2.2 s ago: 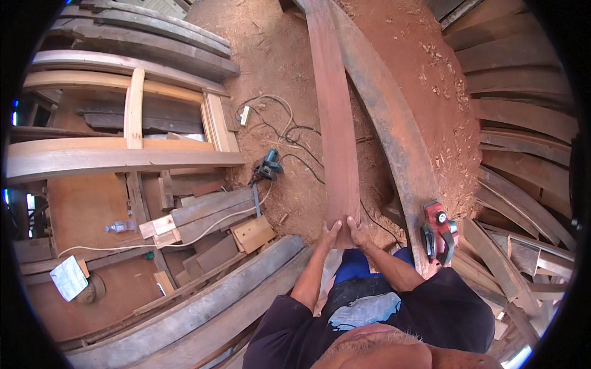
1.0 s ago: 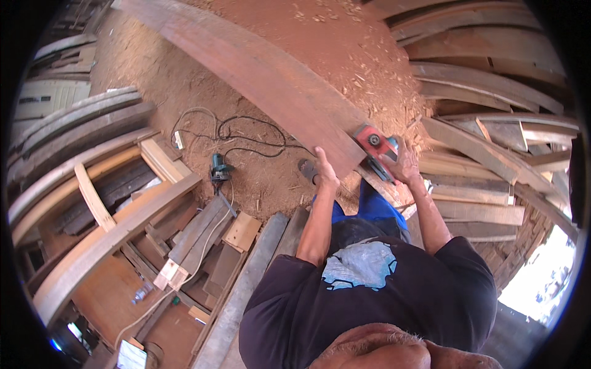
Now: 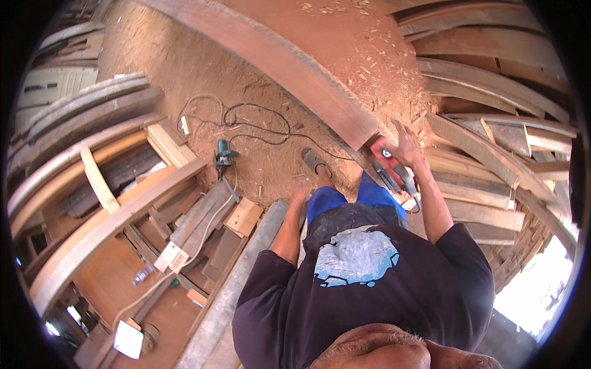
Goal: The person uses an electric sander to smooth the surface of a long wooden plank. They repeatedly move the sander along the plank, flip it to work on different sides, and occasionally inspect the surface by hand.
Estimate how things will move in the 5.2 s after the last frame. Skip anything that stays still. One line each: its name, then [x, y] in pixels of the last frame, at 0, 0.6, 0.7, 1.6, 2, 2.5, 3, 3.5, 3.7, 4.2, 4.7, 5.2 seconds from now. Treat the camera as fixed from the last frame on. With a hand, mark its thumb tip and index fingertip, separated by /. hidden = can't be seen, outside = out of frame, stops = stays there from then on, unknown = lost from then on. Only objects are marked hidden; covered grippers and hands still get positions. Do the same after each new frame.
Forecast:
long reddish wooden plank: [272, 60] [290, 60] [290, 61] [269, 47] [309, 70] [308, 75] [305, 72] [305, 71] [306, 71] [306, 72] [275, 51] [228, 72]
left hand: [307, 179]/[306, 182] [312, 190]/[313, 193] [310, 189]/[312, 192] [312, 182]/[309, 182] [312, 187]/[312, 190] [313, 188]/[315, 191] [311, 191]/[313, 194] [310, 185]/[312, 189] [310, 185]/[311, 188] [311, 188]/[311, 189] [320, 178]/[317, 181] [315, 154]/[308, 157]
right hand: [382, 149]/[394, 120] [352, 140]/[360, 101] [353, 140]/[360, 100] [350, 137]/[359, 99] [351, 138]/[359, 100] [351, 138]/[360, 99] [350, 138]/[360, 99] [350, 137]/[358, 99] [351, 138]/[357, 99] [352, 137]/[358, 99] [352, 137]/[359, 98] [312, 168]/[323, 136]

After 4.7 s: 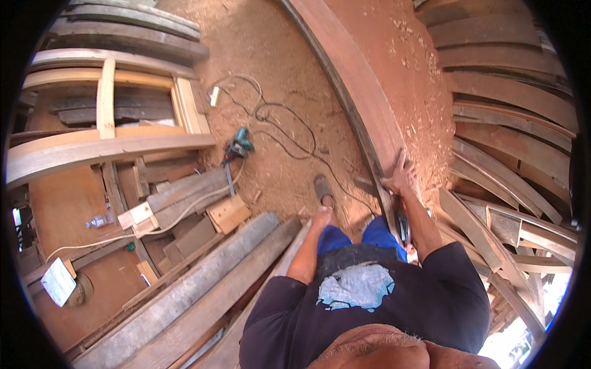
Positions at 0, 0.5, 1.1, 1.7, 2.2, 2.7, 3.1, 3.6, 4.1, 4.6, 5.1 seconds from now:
long reddish wooden plank: [358, 74] [306, 67] [319, 63] [334, 72] [294, 79] [311, 81] [310, 86] [295, 77] [343, 99] [345, 92] [349, 100]
red electric planer: [404, 224] [404, 224] [404, 224] [404, 224] [404, 224] [404, 224] [404, 224] [404, 224] [419, 215] [421, 213] [443, 215]
black power cord with tape wrap: [351, 196] [351, 196] [351, 196] [351, 196] [351, 196] [351, 196] [351, 196] [351, 196] [351, 196] [351, 196] [381, 258]
left hand: [332, 207]/[325, 208] [344, 182]/[332, 182] [333, 179]/[341, 185] [351, 185]/[345, 185] [302, 192]/[296, 191] [328, 187]/[320, 187] [317, 188]/[315, 191] [315, 194]/[309, 193] [358, 185]/[349, 187] [359, 183]/[357, 186] [371, 243]/[376, 226]
right hand: [386, 181]/[407, 150] [339, 193]/[363, 169] [346, 193]/[367, 176] [368, 184]/[371, 174] [310, 194]/[319, 192] [340, 192]/[349, 188] [335, 194]/[345, 197] [326, 199]/[336, 193] [401, 197]/[407, 192] [407, 230]/[412, 225] [422, 219]/[414, 224]

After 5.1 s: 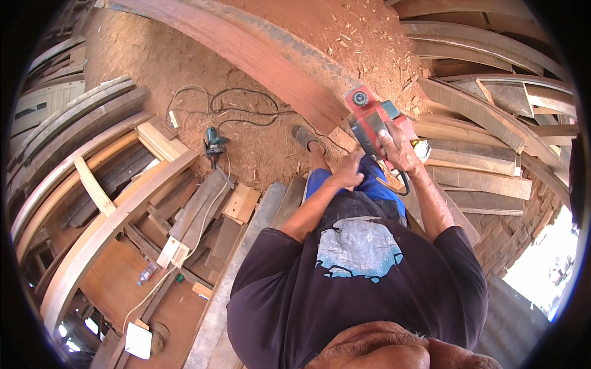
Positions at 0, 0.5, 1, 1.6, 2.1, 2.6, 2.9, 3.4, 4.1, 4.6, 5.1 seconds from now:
red electric planer: [377, 124] [348, 126] [287, 75] [237, 44] [201, 27] [188, 19] [171, 14] [159, 2] outside outside outside
black power cord with tape wrap: [383, 183] [363, 182] [332, 151] [302, 118] [279, 98] [262, 83] [253, 79] [229, 76] [226, 62] [215, 50] [205, 53]
left hand: [361, 173]/[359, 153] [340, 183]/[339, 179] [317, 174]/[313, 171] [292, 157]/[288, 161] [262, 149]/[261, 156] [216, 151]/[215, 156] [198, 139]/[197, 145] [173, 119]/[173, 123] [169, 88]/[168, 93] [150, 71]/[148, 76] [140, 55]/[140, 57]
right hand: [381, 131]/[381, 139] [356, 145]/[361, 140] [293, 85]/[305, 82] [240, 41]/[255, 44] [207, 20]/[224, 23] [195, 11]/[210, 12] [178, 8]/[195, 8] [160, 7]/outside outside outside outside

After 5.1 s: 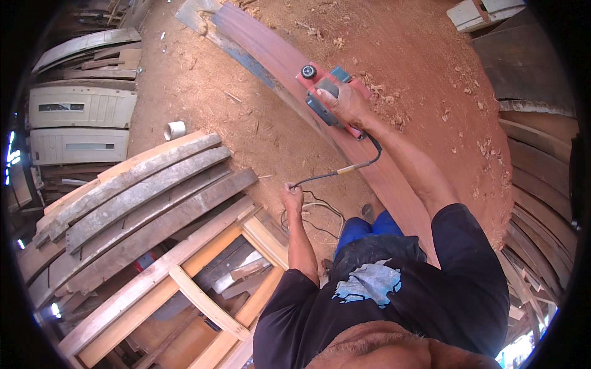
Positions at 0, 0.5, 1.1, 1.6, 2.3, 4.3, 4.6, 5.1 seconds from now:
red electric planer: [330, 98] [303, 66] [257, 30] [240, 14] [255, 12] [393, 316] [399, 325] [420, 338]
black power cord with tape wrap: [345, 170] [340, 148] stops
left hand: [298, 185]/[295, 186] [286, 120]/[281, 123] [257, 73]/[258, 82] [261, 74]/[260, 83] [265, 76]/[264, 86] [430, 262]/[444, 260] [433, 271]/[449, 261] [438, 275]/[450, 260]
right hand: [318, 94]/[330, 91] [286, 62]/[302, 60] [243, 26]/[260, 30] [226, 9]/[240, 14] [257, 1]/[261, 10] [400, 323]/[396, 319] [407, 329]/[404, 324] [426, 337]/[424, 334]

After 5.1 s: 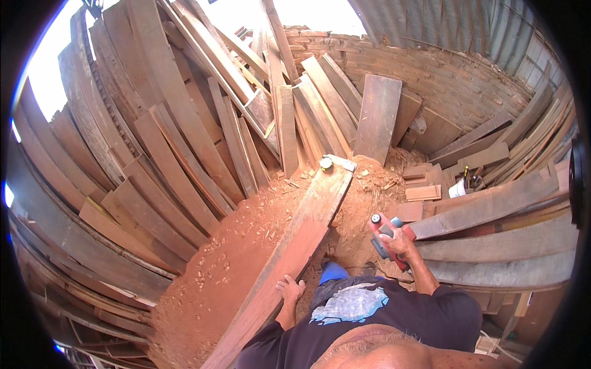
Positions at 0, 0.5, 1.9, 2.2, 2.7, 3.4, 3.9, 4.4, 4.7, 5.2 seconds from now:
red electric planer: [391, 240] [360, 209] [317, 232] [302, 255] [278, 291] [253, 325] [237, 345] [227, 358] [219, 366] outside
black power cord with tape wrap: [386, 274] hidden [341, 193] [343, 208] [332, 258] [302, 301] [283, 326] [266, 346] [258, 355] outside
left hand: [301, 281]/[283, 275] [305, 276]/[286, 276] [360, 204]/[349, 208] [364, 204]/[360, 205] [370, 261]/[373, 263] [364, 300]/[369, 302] [353, 327]/[358, 328] [335, 350]/[340, 351] [325, 357]/[331, 357] outside
right hand: [382, 236]/[387, 233] [352, 210]/[352, 205] [324, 225]/[323, 222] [304, 253]/[306, 248] [276, 295]/[277, 289] [245, 330]/[252, 320] [229, 351]/[236, 342] [222, 365]/[226, 357] outside/[217, 366] outside

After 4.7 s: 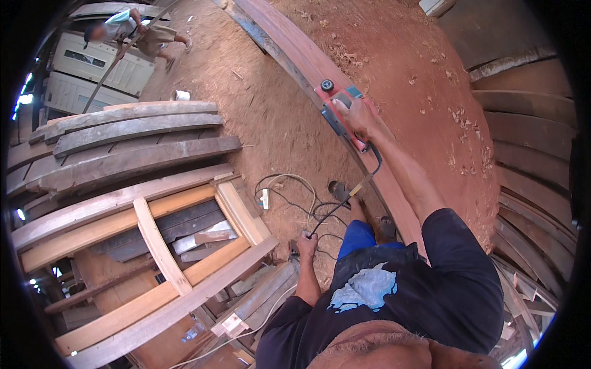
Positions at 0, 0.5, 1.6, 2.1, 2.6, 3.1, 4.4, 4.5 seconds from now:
red electric planer: [344, 112] [311, 70] [274, 27] [256, 9] outside outside [381, 191] [381, 210]
black power cord with tape wrap: [356, 190] [319, 136] [276, 65] [241, 8] stops
left hand: [314, 234]/[311, 237] [291, 195]/[287, 200] [269, 130]/[266, 135] [258, 48]/[261, 53] [260, 43]/[256, 52] [262, 41]/[258, 50] [322, 126]/[336, 109] [332, 138]/[350, 125]
right hand: [335, 102]/[340, 101] [301, 58]/[310, 63] [263, 21]/[276, 27] [246, 6]/[257, 10] outside outside [396, 196]/[386, 196] [397, 218]/[386, 218]

